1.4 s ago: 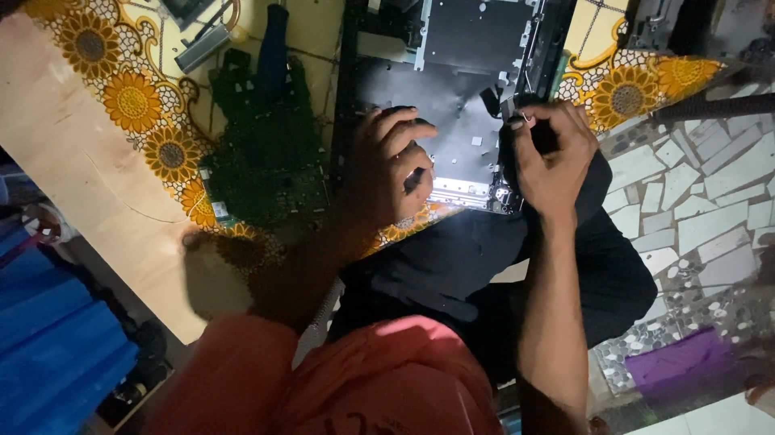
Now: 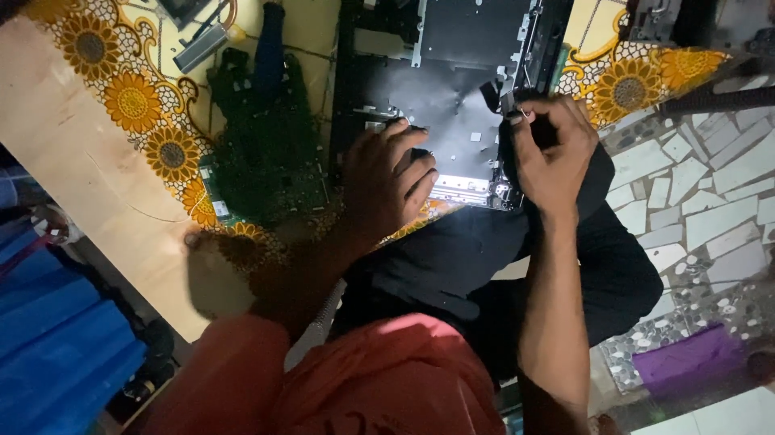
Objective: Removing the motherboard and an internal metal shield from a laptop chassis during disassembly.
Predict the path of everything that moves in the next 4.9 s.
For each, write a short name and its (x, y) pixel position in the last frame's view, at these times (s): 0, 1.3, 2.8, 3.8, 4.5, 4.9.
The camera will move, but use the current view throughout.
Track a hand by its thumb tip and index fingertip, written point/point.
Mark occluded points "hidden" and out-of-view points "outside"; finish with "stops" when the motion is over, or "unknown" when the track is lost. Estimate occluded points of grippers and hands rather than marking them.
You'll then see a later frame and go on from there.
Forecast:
left hand: (438, 169)/(434, 159) (439, 169)/(443, 134) (431, 174)/(425, 124) (439, 177)/(414, 167) (437, 156)/(406, 94) (438, 154)/(408, 96)

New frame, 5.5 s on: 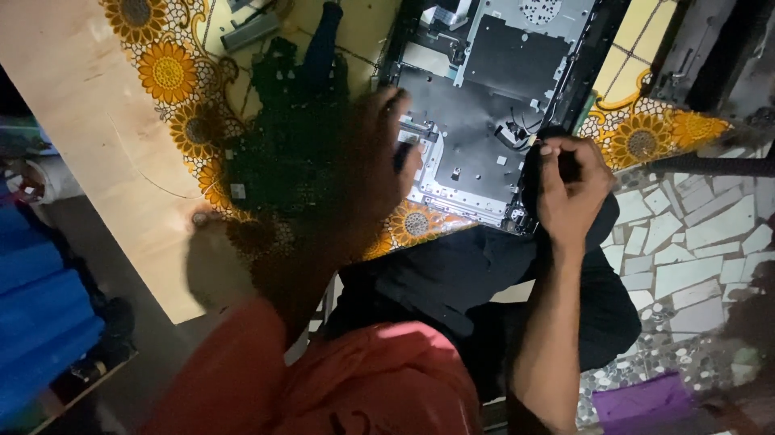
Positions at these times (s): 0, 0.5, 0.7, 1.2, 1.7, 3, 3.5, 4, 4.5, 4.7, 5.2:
black insulating shield sheet: (482, 109) (484, 111) (485, 110) (480, 108) (483, 110) hidden outside (559, 5) stops
left hand: (423, 143)/(415, 100) (419, 116)/(410, 80) (430, 91)/(419, 70) (409, 112)/(407, 82) (409, 113)/(407, 77) unknown
right hand: (554, 144)/(547, 140) (529, 158)/(541, 143) (535, 155)/(541, 143) (540, 154)/(544, 141) (540, 155)/(545, 141) (605, 133)/(572, 155) (596, 135)/(568, 160) (577, 145)/(568, 148) (576, 150)/(570, 160) stops

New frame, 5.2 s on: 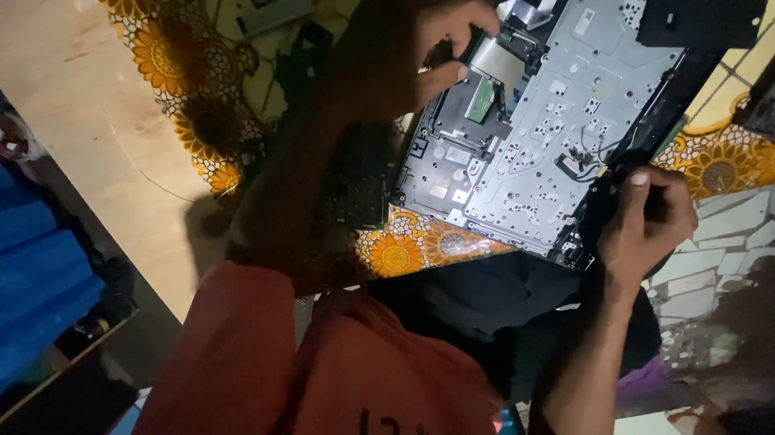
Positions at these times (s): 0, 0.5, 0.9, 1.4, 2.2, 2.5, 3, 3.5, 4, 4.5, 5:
blue-handled screwdriver: hidden hidden hidden hidden hidden hidden hidden hidden (520, 176) (645, 283) (573, 238)
wide beige ribbon cable: (498, 62) (506, 77) (542, 114) (541, 116) (546, 116) (545, 99) (528, 97) (538, 84) (524, 76) (508, 68) (511, 58)
left hand: (456, 65)/(488, 27) (411, 77)/(510, 33) (451, 60)/(461, 36) (446, 55)/(464, 28) (459, 87)/(489, 5) (455, 82)/(483, 4) outside (416, 13)/outside (526, 178)/(561, 138) (470, 75)/(483, 79) (463, 68)/(498, 64)
right hand: (641, 175)/(632, 181) (488, 102)/(527, 65) (516, 124)/(532, 104) (528, 123)/(534, 111) (527, 119)/(533, 104) (528, 100)/(542, 77) (524, 116)/(549, 105) (539, 99)/(557, 89) (581, 81)/(633, 26) (587, 158)/(589, 130) (502, 144)/(500, 131)

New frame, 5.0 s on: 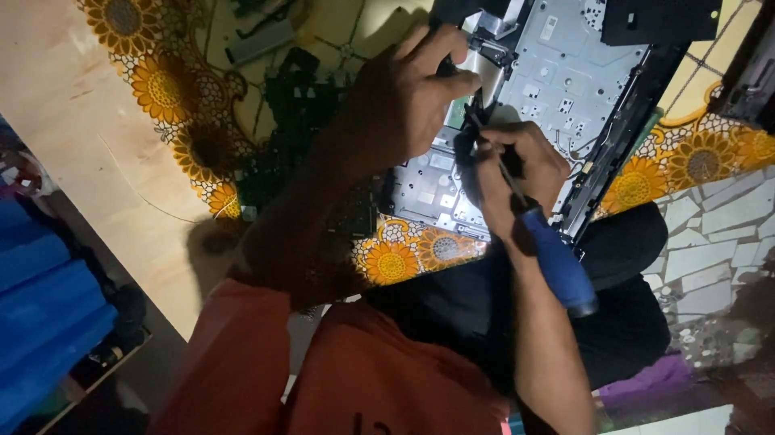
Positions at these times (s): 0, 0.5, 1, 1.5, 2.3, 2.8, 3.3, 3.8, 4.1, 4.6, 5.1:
blue-handled screwdriver: (549, 244) (495, 250) (513, 259) (594, 245) (570, 229) (566, 230) (564, 242) (570, 243) (575, 235) (564, 279) (560, 260)
wide beige ribbon cable: (483, 73) (484, 75) (476, 80) (515, 105) hidden hidden (519, 109) (517, 105) (512, 105) (516, 109) (483, 76)
left hand: (439, 84)/(472, 79) (435, 89)/(469, 83) (446, 87)/(475, 38) (480, 165)/(493, 150) (483, 201)/(478, 189) (478, 204)/(487, 186) (432, 67)/(437, 64) (424, 71)/(450, 49) (432, 71)/(454, 47) stops
right hand: (484, 153)/(481, 141) (466, 151)/(472, 139) (482, 154)/(487, 147) (533, 129)/(529, 120) (489, 127)/(484, 125) (504, 127)/(496, 124) (480, 161)/(479, 150) (478, 163)/(474, 152) (479, 161)/(478, 147) (467, 187)/(468, 177) (463, 181)/(463, 170)

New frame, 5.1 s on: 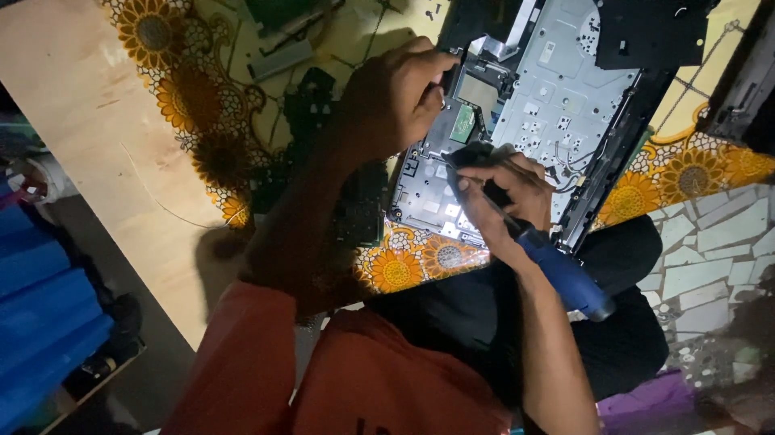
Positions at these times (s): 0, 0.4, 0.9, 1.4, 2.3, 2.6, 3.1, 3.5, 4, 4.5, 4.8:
blue-handled screwdriver: (553, 263) (553, 266) (542, 271) (542, 266) (547, 267) (543, 266) (547, 269) (543, 266) (539, 268) (486, 298) (473, 316)
left hand: (429, 89)/(451, 65) (432, 94)/(450, 62) (430, 99)/(452, 71) (428, 109)/(449, 68) (429, 106)/(446, 70) (429, 105)/(446, 72) (427, 103)/(447, 71) (424, 95)/(446, 69) (425, 99)/(446, 71) stops
right hand: (459, 190)/(459, 179) (462, 191)/(460, 180) (456, 193)/(455, 182) (455, 192)/(453, 177) (458, 191)/(457, 177) (454, 190)/(454, 179) (454, 192)/(454, 183) (450, 190)/(451, 181) (447, 191)/(448, 182) (430, 203)/(436, 203) (415, 229)/(413, 217)

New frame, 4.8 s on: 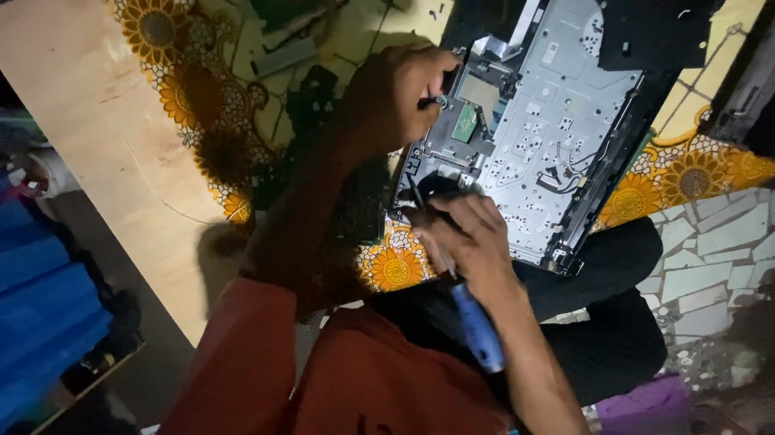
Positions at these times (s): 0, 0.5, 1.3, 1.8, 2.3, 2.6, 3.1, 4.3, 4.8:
blue-handled screwdriver: (473, 317) (512, 314) (514, 312) (511, 310) (511, 310) (512, 309) (511, 308) (522, 309) (523, 310)
left hand: (428, 101)/(452, 71) (450, 110)/(456, 66) (442, 111)/(468, 45) (473, 93)/(465, 61) (440, 124)/(462, 70) (438, 126)/(466, 72) (439, 121)/(468, 61) (434, 105)/(457, 58) (423, 97)/(458, 60)
right hand: (417, 229)/(415, 216) (458, 217)/(458, 206) (450, 222)/(455, 203) (451, 216)/(456, 202) (453, 216)/(457, 202) (454, 216)/(458, 199) (454, 216)/(458, 200) (471, 216)/(467, 198) (472, 216)/(468, 198)

